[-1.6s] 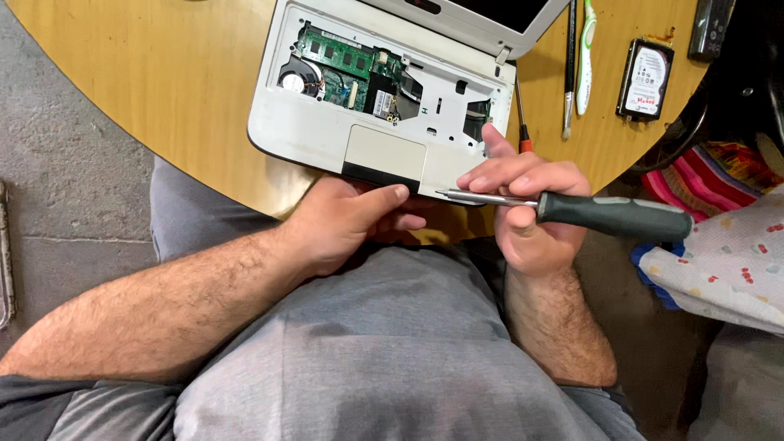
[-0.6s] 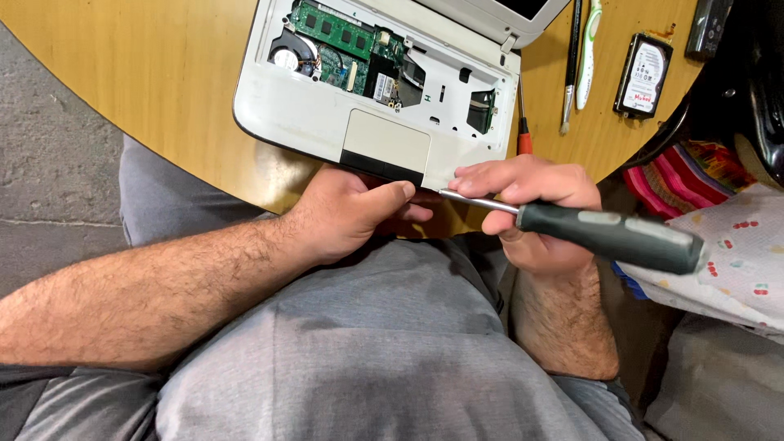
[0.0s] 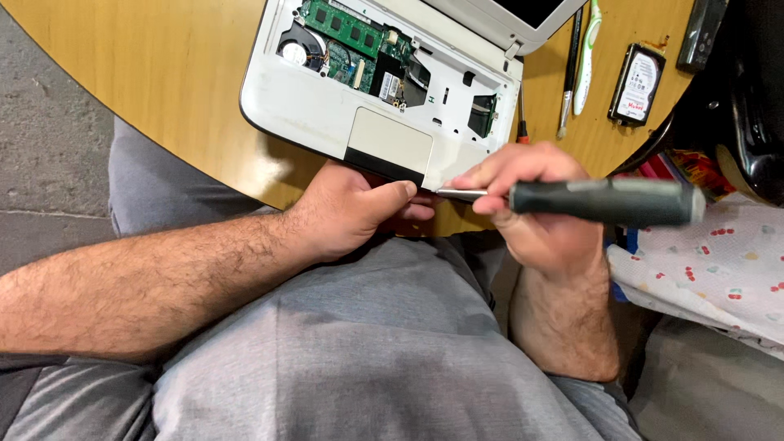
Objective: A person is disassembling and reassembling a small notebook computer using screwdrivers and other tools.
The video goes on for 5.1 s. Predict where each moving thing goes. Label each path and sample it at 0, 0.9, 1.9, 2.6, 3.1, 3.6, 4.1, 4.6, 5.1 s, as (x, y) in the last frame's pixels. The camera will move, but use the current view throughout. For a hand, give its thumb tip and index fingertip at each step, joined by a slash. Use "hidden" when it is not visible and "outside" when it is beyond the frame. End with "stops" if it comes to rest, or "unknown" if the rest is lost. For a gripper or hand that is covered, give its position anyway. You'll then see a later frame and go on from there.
small white notebook computer: (398, 61) (411, 43) (419, 24) (417, 17) (420, 22) (422, 16) (421, 11) stops
screwdriver with dark green and grey handle: (564, 200) (514, 283) (566, 279) (455, 160) (415, 229) (390, 271) (485, 212) (483, 188) (483, 162)
white palm rest cover with touchpad: (390, 103) (396, 97) (395, 96) (384, 91) (393, 100) (398, 96) (389, 83) (401, 85) (403, 82)
left hand: (414, 188)/(430, 201) (414, 193)/(427, 193) (358, 169)/(374, 144) (379, 170)/(394, 158) (375, 163)/(363, 192) (361, 176)/(378, 166) (337, 145)/(275, 21) (358, 163)/(282, 22) (367, 160)/(293, 22)
right hand: (478, 210)/(486, 201) (458, 265)/(468, 252) (496, 265)/(516, 236) (355, 171)/(387, 150) (342, 217)/(345, 197) (348, 224)/(356, 217) (395, 199)/(414, 177) (388, 188)/(406, 164) (378, 170)/(396, 158)

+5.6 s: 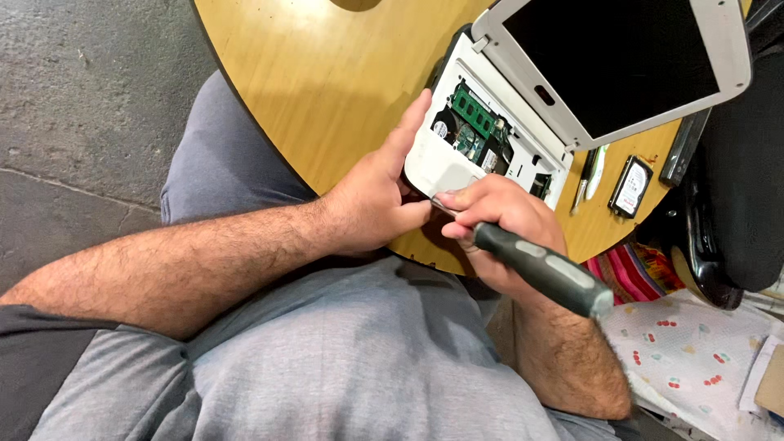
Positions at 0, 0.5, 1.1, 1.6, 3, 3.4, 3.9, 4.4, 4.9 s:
small white notebook computer: (527, 113) (523, 106) (528, 107) (536, 108) (532, 109) (537, 110) (554, 103) (557, 105) (533, 109)
screwdriver with dark green and grey handle: (514, 251) (457, 292) (572, 293) (549, 296) (530, 268) (554, 278) (654, 307) (637, 298) (634, 282)
white palm rest cover with touchpad: (485, 163) (497, 162) (503, 161) (510, 163) (508, 164) (510, 165) (509, 153) (523, 170) (512, 184)
left hand: (433, 205)/(427, 93) (431, 199)/(440, 113) (433, 191)/(438, 103) (434, 198)/(446, 115) (440, 195)/(456, 181) (446, 200)/(459, 182) (434, 164)/(425, 102) (426, 147)/(433, 125) (431, 188)/(445, 156)
right hand: (446, 229)/(457, 224) (426, 245)/(439, 216) (520, 270)/(531, 250) (497, 273)/(508, 254) (463, 225)/(479, 224) (493, 245)/(498, 241) (617, 260)/(628, 258) (607, 262)/(608, 254) (607, 255)/(609, 252)

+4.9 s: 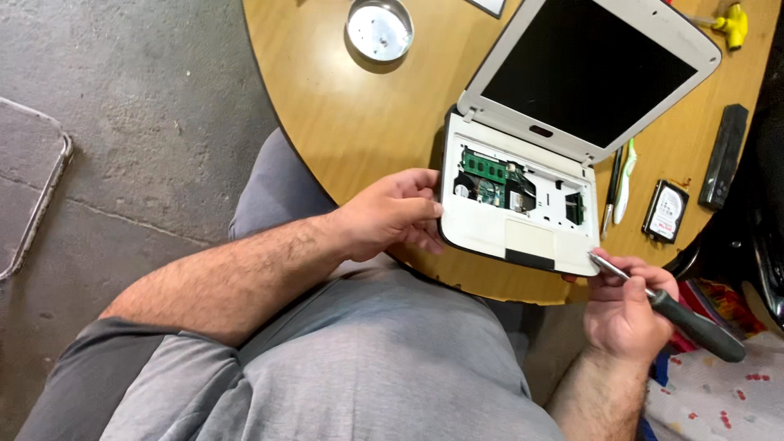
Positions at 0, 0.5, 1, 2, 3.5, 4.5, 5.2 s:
small white notebook computer: (537, 141) (523, 143) (514, 140) (485, 158) (757, 139) (686, 156) (675, 116)
screwdriver with dark green and grey handle: (665, 304) (679, 293) (707, 271) (604, 254) (629, 297) (779, 429) (657, 293)
white palm rest cover with touchpad: (524, 208) (527, 216) (528, 213) (505, 246) (679, 192) (573, 155) (546, 131)
left hand: (444, 211)/(458, 185) (441, 234)/(450, 209) (437, 247)/(437, 227) (450, 121)/(446, 56) (628, 280)/(678, 249) (511, 155)/(556, 109) (457, 153)/(540, 120)
right hand: (633, 277)/(635, 274) (644, 266)/(648, 261) (668, 227)/(671, 233) (570, 222)/(565, 226) (592, 260)/(592, 260) (742, 394)/(769, 367) (588, 243)/(602, 214)

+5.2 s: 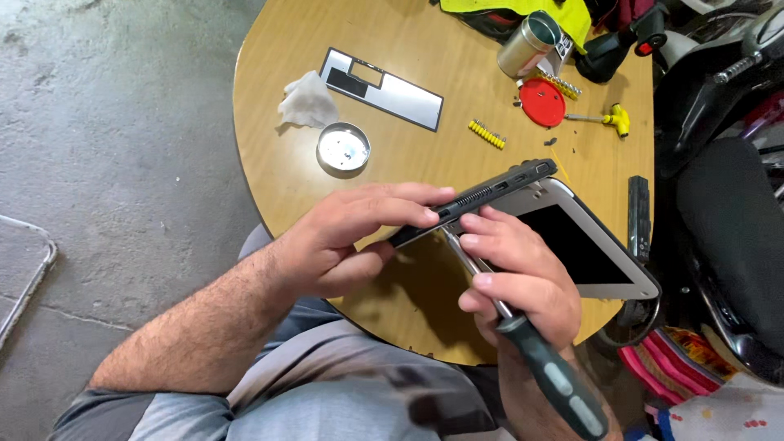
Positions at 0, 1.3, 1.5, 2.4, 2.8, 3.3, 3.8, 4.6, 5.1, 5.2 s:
small white notebook computer: (514, 214) (495, 205) (465, 213) (465, 228) (471, 239) (489, 240) (515, 235) (522, 224) (526, 214) (530, 210)
screwdriver with dark green and grey handle: (521, 333) (545, 325) (584, 304) (584, 318) (568, 302) (532, 354) (490, 284) (484, 239) (496, 243) (494, 243)
white palm rest cover with touchpad: (441, 228) (431, 230) (431, 228) (426, 237) (427, 235) (435, 237) (438, 238) (446, 245) (460, 250) (459, 248)
left hand: (387, 246)/(432, 223) (385, 242)/(425, 229) (382, 239)/(426, 228) (365, 249)/(431, 225) (359, 264)/(422, 208) (372, 255)/(401, 224) (393, 255)/(447, 230) (392, 267)/(442, 240) (415, 285)/(451, 247) (419, 287)/(454, 249)
right hand: (472, 303)/(481, 281) (486, 293)/(479, 283) (489, 281)/(485, 277) (507, 295)/(503, 291) (520, 270)/(520, 250) (481, 337)/(477, 308) (452, 276)/(461, 220) (437, 252)/(438, 239) (452, 259)/(447, 228) (449, 253)/(445, 232)

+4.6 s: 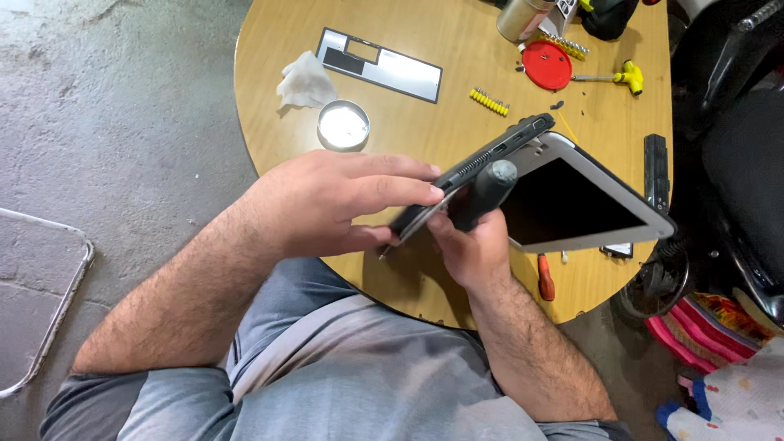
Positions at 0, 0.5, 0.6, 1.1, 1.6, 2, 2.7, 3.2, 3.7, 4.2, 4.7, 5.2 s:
small white notebook computer: (514, 178) (516, 167) (520, 163) (525, 158) (521, 154) (521, 152) (526, 153) (518, 158) (516, 159) (470, 151) (456, 187) (468, 184)
screwdriver with dark green and grey handle: (480, 198) (491, 200) (490, 202) (490, 201) (489, 202) (479, 212) (485, 265) (466, 232) (561, 244) (566, 228) (607, 267) (619, 225)
white palm rest cover with touchpad: (441, 206) (453, 209) (452, 208) (466, 205) (464, 211) (465, 207) (496, 193) (473, 187) (459, 189) (413, 192) (413, 235) (438, 240)
left hand: (389, 230)/(431, 195) (411, 246)/(441, 202) (415, 247)/(443, 203) (436, 248)/(469, 228) (455, 257)/(470, 222) (456, 254)/(474, 221) (452, 242)/(472, 213) (460, 250)/(466, 193) (431, 196)/(440, 154) (359, 162)/(358, 111) (358, 220)/(338, 186) (386, 264)/(358, 203)
right hand: (433, 214)/(436, 204) (446, 218)/(443, 191) (444, 214)/(443, 197) (453, 238)/(440, 177) (445, 245)/(443, 208) (435, 256)/(444, 242) (424, 264)/(437, 211) (431, 261)/(446, 200) (528, 243)/(525, 246) (533, 225)/(530, 234) (575, 257)/(573, 267) (604, 245)/(620, 235)

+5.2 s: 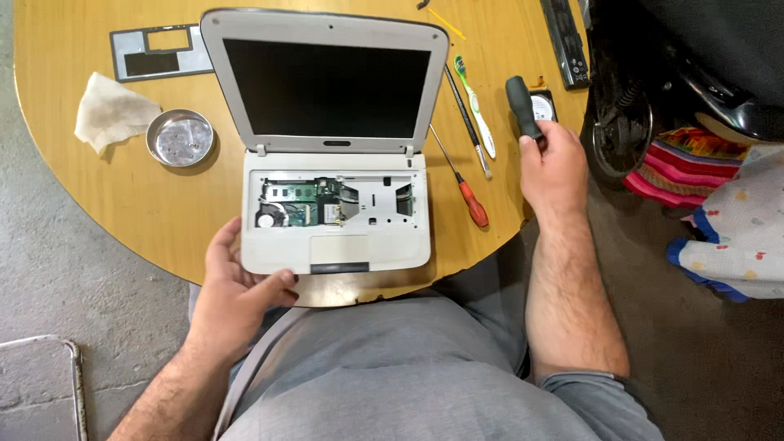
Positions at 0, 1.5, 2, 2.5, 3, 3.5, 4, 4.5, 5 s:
screwdriver with dark green and grey handle: (527, 116) (496, 118) (499, 94) (512, 15) (495, 23) (478, 38) stops
white palm rest cover with touchpad: (337, 220) (355, 227) (355, 227) (355, 227) (355, 227) (355, 227) (356, 225) (360, 227) (385, 245)
left hand: (285, 275)/(230, 222) (308, 285)/(297, 239) (312, 281)/(303, 243) (314, 283)/(299, 244) (314, 282)/(300, 243) (315, 283)/(302, 244) (311, 282)/(308, 246) (316, 295)/(305, 248) (279, 289)/(284, 253)
right hand: (520, 144)/(534, 126) (499, 166)/(503, 151) (508, 132)/(510, 131) (532, 43)/(529, 35) (520, 31)/(512, 28) (497, 64)/(497, 52) (408, 275)/(406, 225) (413, 275)/(409, 228) (427, 297)/(433, 251)

